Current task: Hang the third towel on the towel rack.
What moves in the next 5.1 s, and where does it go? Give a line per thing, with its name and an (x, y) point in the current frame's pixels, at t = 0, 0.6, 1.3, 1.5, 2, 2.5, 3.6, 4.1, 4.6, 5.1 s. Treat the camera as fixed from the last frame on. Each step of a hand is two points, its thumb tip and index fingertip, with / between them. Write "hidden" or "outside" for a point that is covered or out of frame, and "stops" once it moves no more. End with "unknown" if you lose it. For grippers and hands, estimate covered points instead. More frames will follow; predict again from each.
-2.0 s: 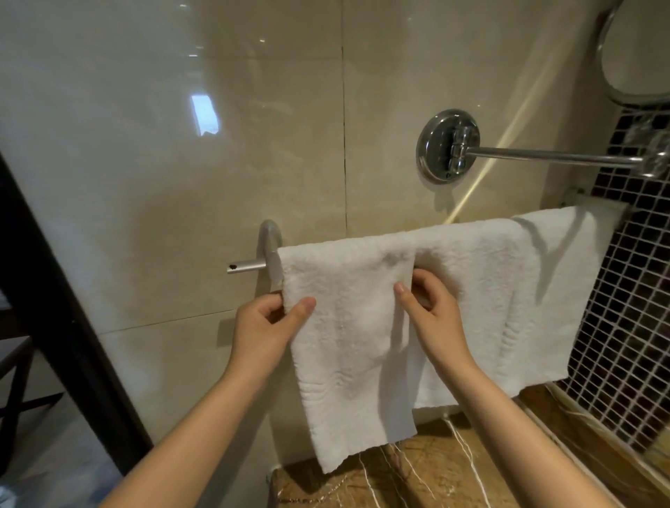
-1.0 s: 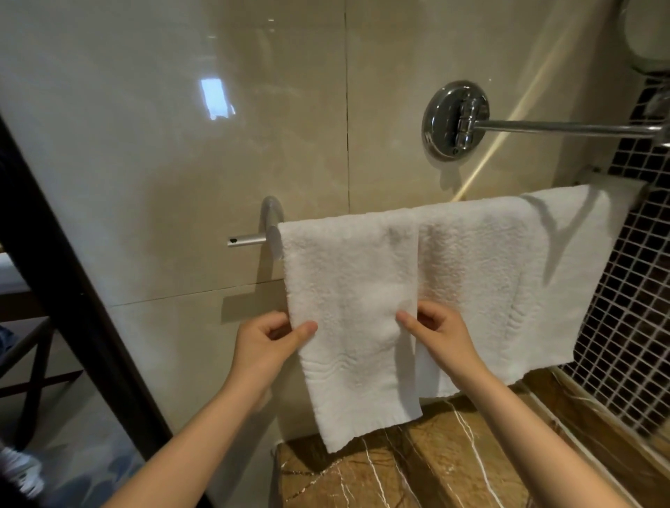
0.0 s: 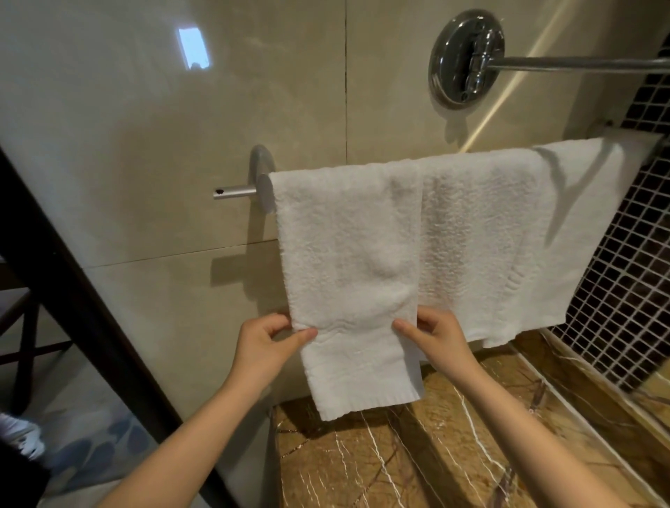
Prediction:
white hand towel: (354, 289) (352, 281) (353, 272) (355, 273) (354, 266) (358, 263) (354, 261) (351, 252) (358, 272) (352, 279)
left hand: (314, 332)/(310, 325) (329, 374)/(321, 359) (325, 376)/(321, 366) (332, 381)/(319, 379) (328, 385)/(321, 372) (328, 394)/(319, 388) (322, 392)/(317, 380) (304, 404)/(301, 375) (280, 239)/(298, 220) (300, 186)/(308, 169)
right hand: (395, 321)/(395, 329) (389, 356)/(387, 356) (389, 363)/(397, 383) (387, 365)/(393, 377) (392, 368)/(401, 391) (382, 373)/(382, 370) (360, 388)/(382, 377) (307, 386)/(316, 378) (312, 392)/(309, 402) (317, 389)/(310, 403)

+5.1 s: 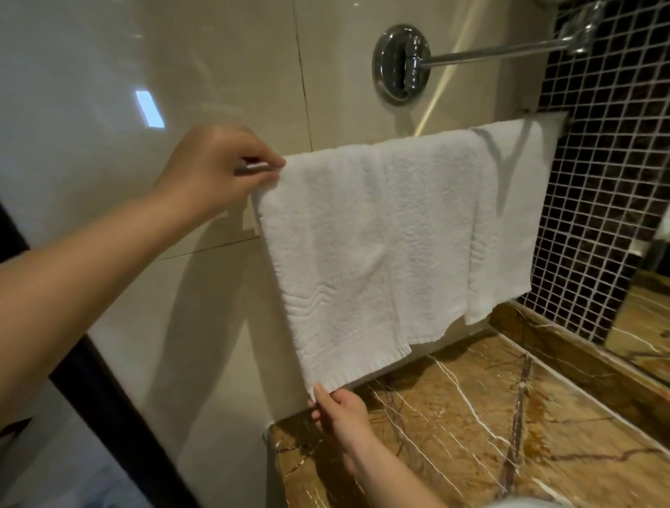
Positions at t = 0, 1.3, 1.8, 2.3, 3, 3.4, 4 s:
white hand towel: (333, 267) (322, 259) (317, 260) (321, 265) (328, 273) stops
left hand: (275, 172)/(280, 156) (398, 157)/(390, 139) (405, 159)/(391, 145) unknown
right hand: (313, 387)/(308, 403) (387, 325)/(379, 328) (385, 327)/(387, 330) unknown

